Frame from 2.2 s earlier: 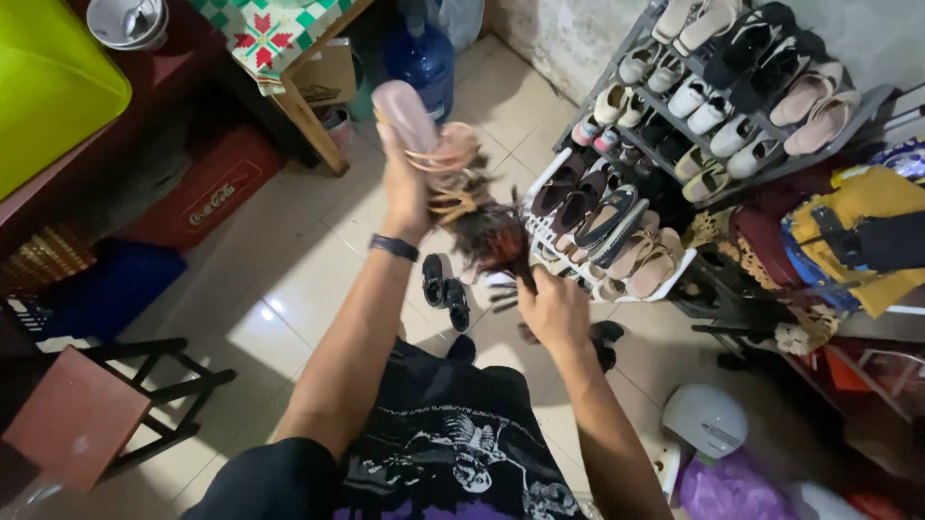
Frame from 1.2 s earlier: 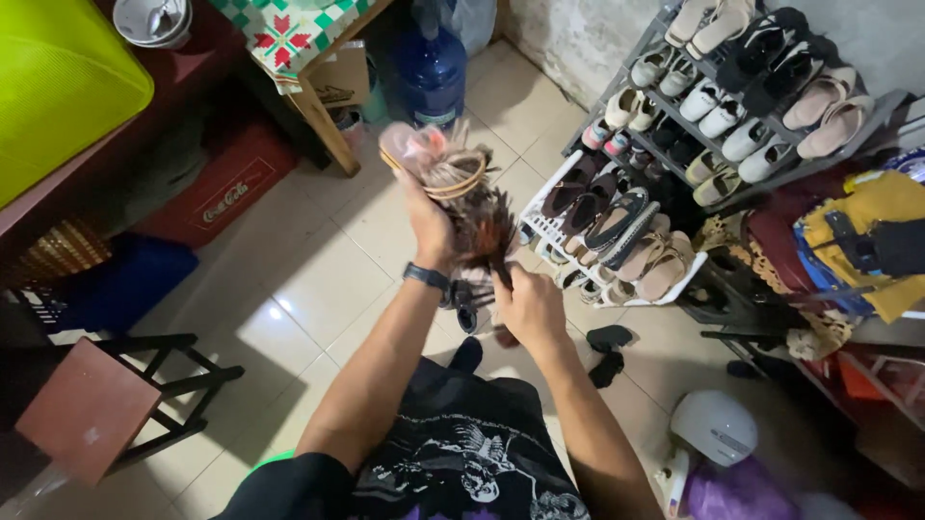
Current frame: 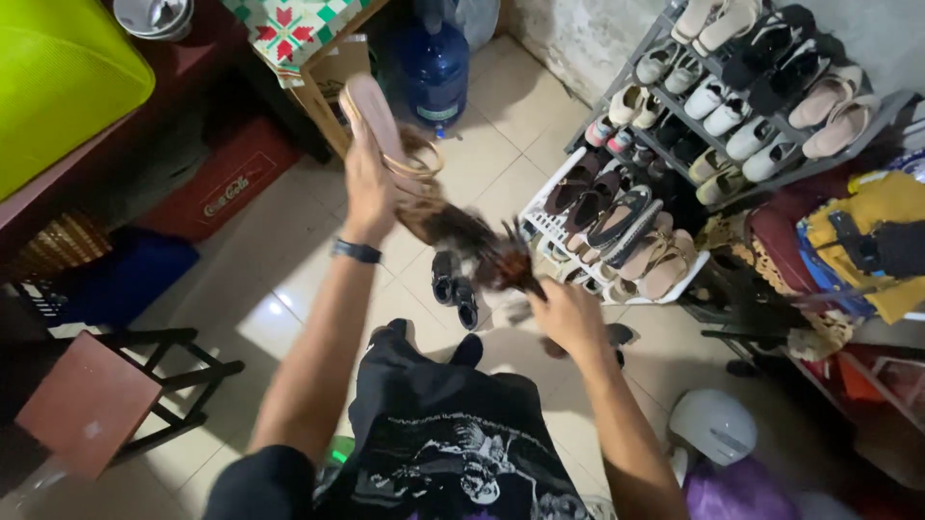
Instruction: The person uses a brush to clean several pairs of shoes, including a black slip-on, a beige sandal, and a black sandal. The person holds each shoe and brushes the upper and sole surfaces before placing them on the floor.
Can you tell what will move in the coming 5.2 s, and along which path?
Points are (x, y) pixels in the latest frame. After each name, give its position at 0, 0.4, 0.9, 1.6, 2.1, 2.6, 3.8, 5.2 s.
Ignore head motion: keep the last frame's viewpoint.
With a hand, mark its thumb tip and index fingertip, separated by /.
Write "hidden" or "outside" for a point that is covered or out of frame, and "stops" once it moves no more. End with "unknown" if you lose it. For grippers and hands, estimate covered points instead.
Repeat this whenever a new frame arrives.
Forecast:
tan strappy sandal: (393, 156) (415, 165) (431, 181) (475, 186) (477, 208) (453, 272) (470, 245) (490, 290)
brown feather duster: (491, 257) (540, 205) (545, 179) (524, 204) (500, 188) (465, 200) (531, 190) (571, 194)
left hand: (356, 121)/(387, 112) (486, 205)/(477, 142) (500, 213)/(487, 157) (512, 216)/(500, 159) (480, 206)/(460, 160) (433, 205)/(462, 211) (466, 203)/(466, 207) (497, 223)/(516, 241)
right hand: (532, 293)/(539, 290) (549, 246)/(536, 268) (543, 221)/(539, 231) (531, 239)/(518, 249) (503, 234)/(495, 245) (499, 224)/(507, 227) (543, 231)/(551, 239) (544, 230)/(542, 223)

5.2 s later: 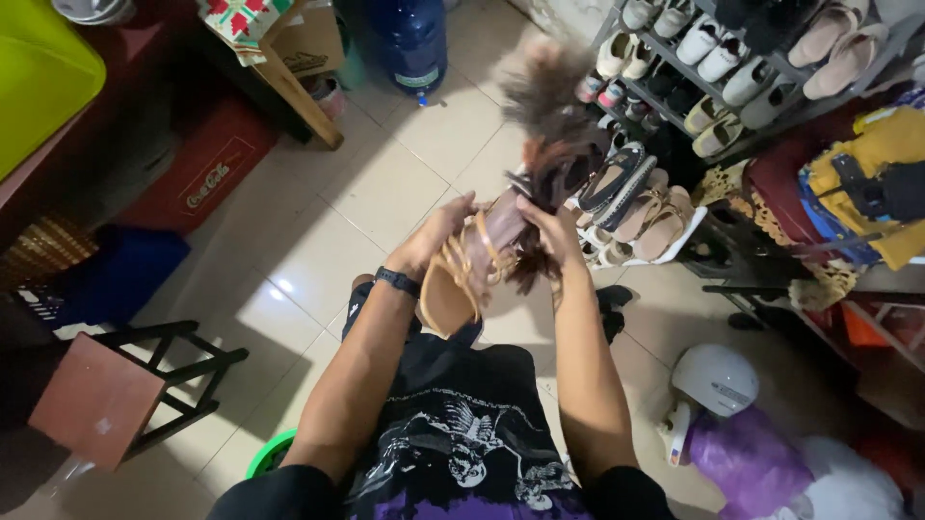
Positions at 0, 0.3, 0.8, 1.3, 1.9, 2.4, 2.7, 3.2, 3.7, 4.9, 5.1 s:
tan strappy sandal: (471, 264) (478, 194) (391, 114) (490, 124) (503, 130) (516, 102) (538, 120) (484, 111) (435, 95) (451, 118) (426, 88)
brown feather duster: (549, 156) (555, 175) (508, 200) (513, 192) (520, 199) (541, 188) (561, 163) (513, 155) (472, 167) (473, 147) (460, 177)
left hand: (473, 194)/(495, 211) (488, 231)/(489, 204) (416, 144)/(437, 145) (480, 166)/(490, 145) (492, 157)/(515, 142) (519, 135)/(525, 117) (527, 157)/(519, 129) (476, 144)/(478, 125) (426, 106)/(439, 92) (445, 148)/(454, 135) (419, 111)/(445, 107)
right hand: (523, 198)/(521, 190) (525, 199)/(506, 206) (529, 233)/(517, 244) (522, 231)/(522, 234) (524, 241)/(525, 244) (537, 232)/(541, 238) (546, 204)/(548, 204) (511, 209)/(516, 210) (470, 203)/(484, 216) (468, 181)/(470, 186) (463, 206)/(468, 216)

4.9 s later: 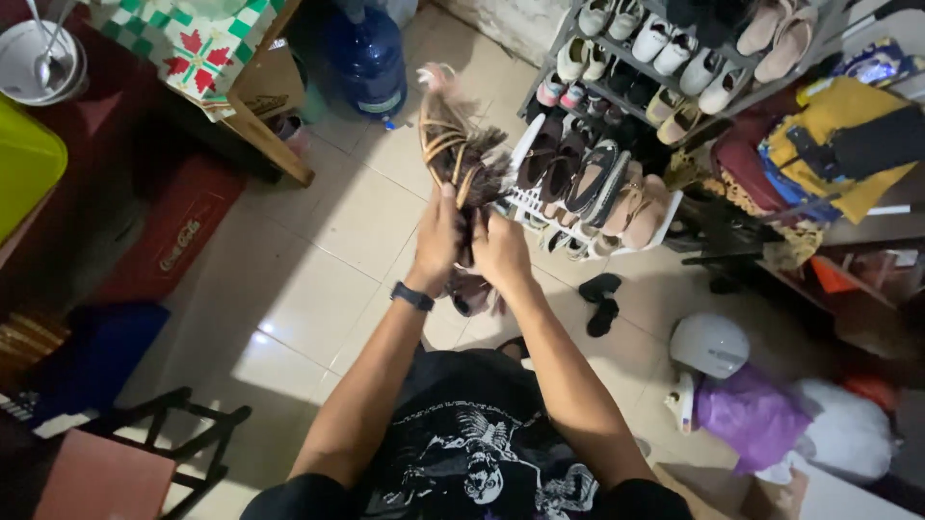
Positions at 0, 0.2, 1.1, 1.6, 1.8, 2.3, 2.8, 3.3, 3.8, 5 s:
tan strappy sandal: (447, 156) (420, 133) (387, 144) (390, 139) (449, 153) (438, 152) (435, 165) (411, 170) (446, 182) (343, 131)
brown feather duster: (474, 181) (467, 212) (448, 230) (447, 232) (480, 179) (473, 176) (466, 190) (448, 207) (458, 201) (545, 205)
left hand: (447, 187)/(450, 170) (419, 156)/(439, 146) (382, 168)/(402, 153) (391, 170)/(415, 160) (448, 194)/(450, 179) (442, 184)/(437, 159) (433, 194)/(439, 173) (408, 199)/(431, 179) (437, 206)/(465, 196) (322, 140)/(386, 138)
right hand: (475, 214)/(476, 218) (475, 241)/(480, 248) (450, 256)/(459, 262) (456, 255)/(463, 261) (475, 216)/(479, 223) (472, 209)/(481, 218) (468, 226)/(476, 236) (448, 242)/(457, 247) (463, 242)/(471, 246) (546, 243)/(549, 267)

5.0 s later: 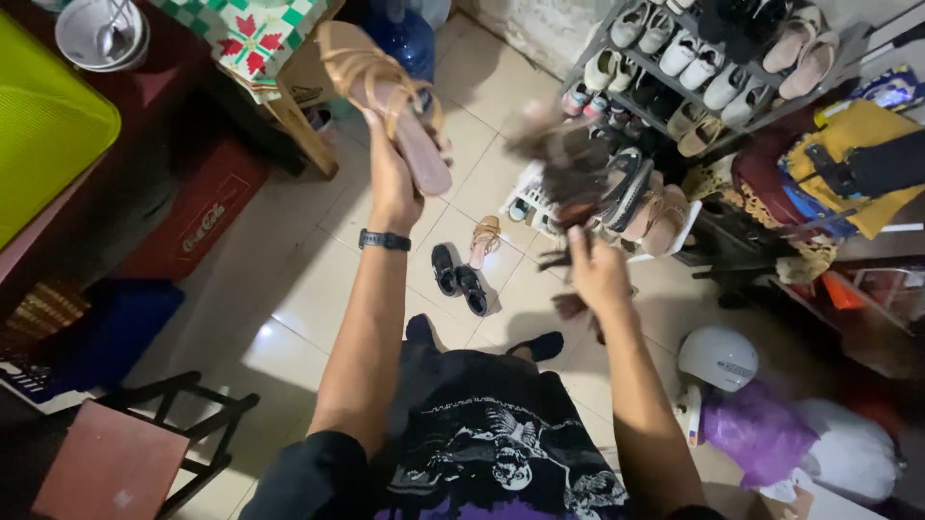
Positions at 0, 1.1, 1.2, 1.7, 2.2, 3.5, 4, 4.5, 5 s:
tan strappy sandal: (387, 108) (444, 179) (452, 183) (464, 194) (450, 148) (522, 153) (510, 161) (499, 152) (487, 120)
brown feather duster: (571, 195) (585, 187) (589, 181) (537, 177) (543, 191) (544, 170) (523, 177) (514, 169) (507, 153)
left hand: (368, 115)/(426, 119) (424, 180)/(464, 195) (428, 186)/(471, 201) (445, 188)/(479, 206) (429, 156)/(468, 161) (517, 184)/(516, 162) (502, 193)/(513, 181) (489, 180)/(509, 169) (483, 157)/(500, 145)
right hand: (571, 231)/(571, 256) (604, 219)/(609, 217) (604, 210)/(611, 208) (559, 209)/(564, 206) (568, 219)/(575, 213) (527, 201)/(531, 214) (513, 212)/(518, 217) (509, 202)/(515, 210) (509, 178)/(510, 188)

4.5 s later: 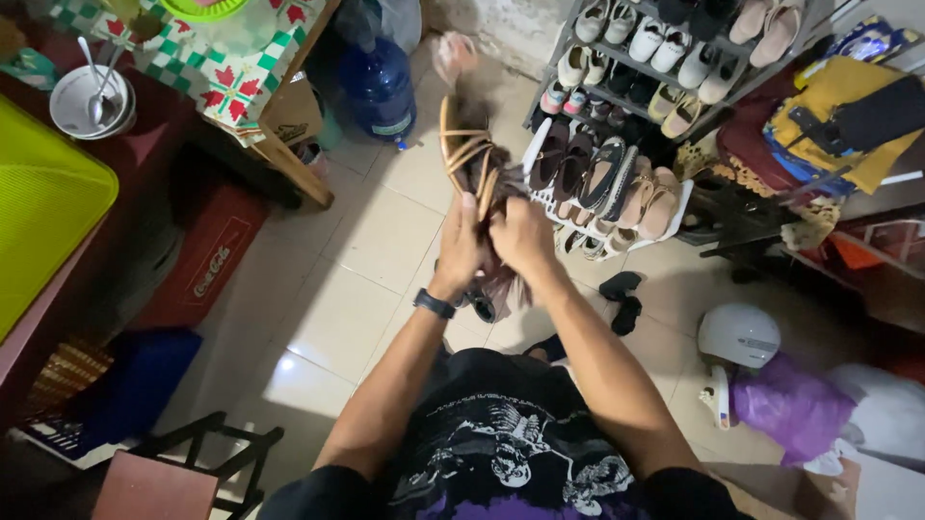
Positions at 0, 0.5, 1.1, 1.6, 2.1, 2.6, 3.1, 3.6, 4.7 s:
tan strappy sandal: (467, 162) (452, 133) (358, 75) (418, 146) (447, 129) (474, 168) (480, 155) (473, 147) (497, 167)
brown feather duster: (487, 176) (476, 162) (507, 203) (474, 131) (466, 166) (470, 154) (472, 169) (494, 194) (609, 162)
left hand: (459, 191)/(480, 177) (451, 169)/(469, 154) (378, 125)/(327, 93) (403, 184)/(387, 137) (418, 178)/(414, 138) (433, 192)/(442, 174) (440, 192)/(440, 169) (441, 203)/(429, 174) (490, 217)/(459, 198)
right hand: (486, 209)/(494, 216) (481, 186)/(485, 195) (510, 232)/(516, 255) (480, 175)/(490, 190) (483, 205)/(492, 207) (480, 200)/(483, 195) (487, 219)/(495, 227) (524, 223)/(537, 231) (603, 200)/(604, 204)

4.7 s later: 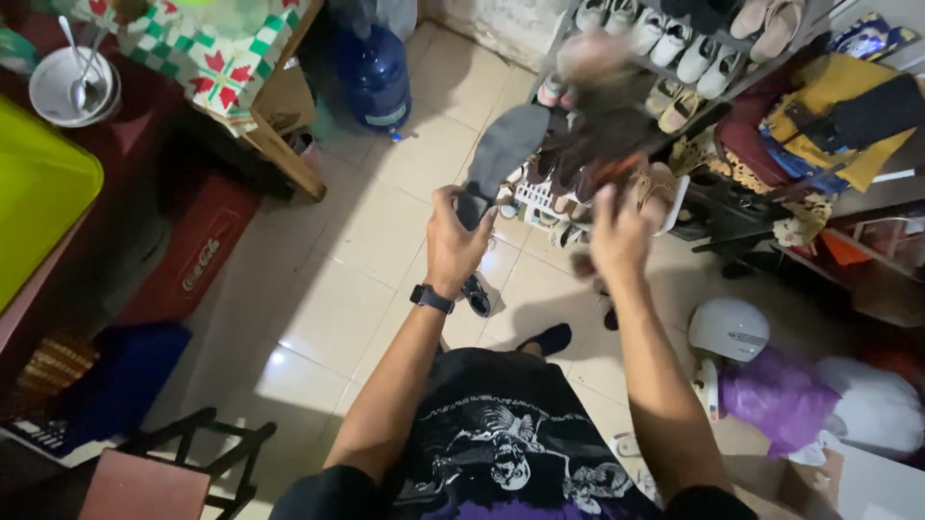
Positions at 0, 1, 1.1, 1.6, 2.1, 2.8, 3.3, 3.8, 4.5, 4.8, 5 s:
tan strappy sandal: (499, 159) (476, 154) (475, 153) (451, 159) (508, 179) (458, 216) (521, 225) (503, 240) (525, 218) stops
brown feather duster: (610, 156) (586, 102) (558, 98) (483, 170) (467, 204) (638, 249) (621, 235) (608, 248) (597, 278) (589, 279) (583, 270)
left hand: (491, 209)/(460, 190) (456, 200)/(454, 200) (453, 201)/(456, 202) (420, 199)/(452, 195) (445, 217)/(485, 230) (469, 256)/(476, 241) (534, 263)/(522, 251) (515, 266)/(491, 258) (528, 234)/(512, 215) (531, 231)/(516, 213) (535, 222)/(518, 203)
right hand: (604, 194)/(604, 198) (584, 132)/(600, 158) (565, 143)/(580, 174) (517, 203)/(522, 196) (505, 226)/(504, 217) (624, 274)/(608, 284) (597, 259)/(591, 266) (591, 262)/(588, 261) (575, 275)/(578, 272) (571, 271)/(566, 266) (568, 259)/(566, 253)

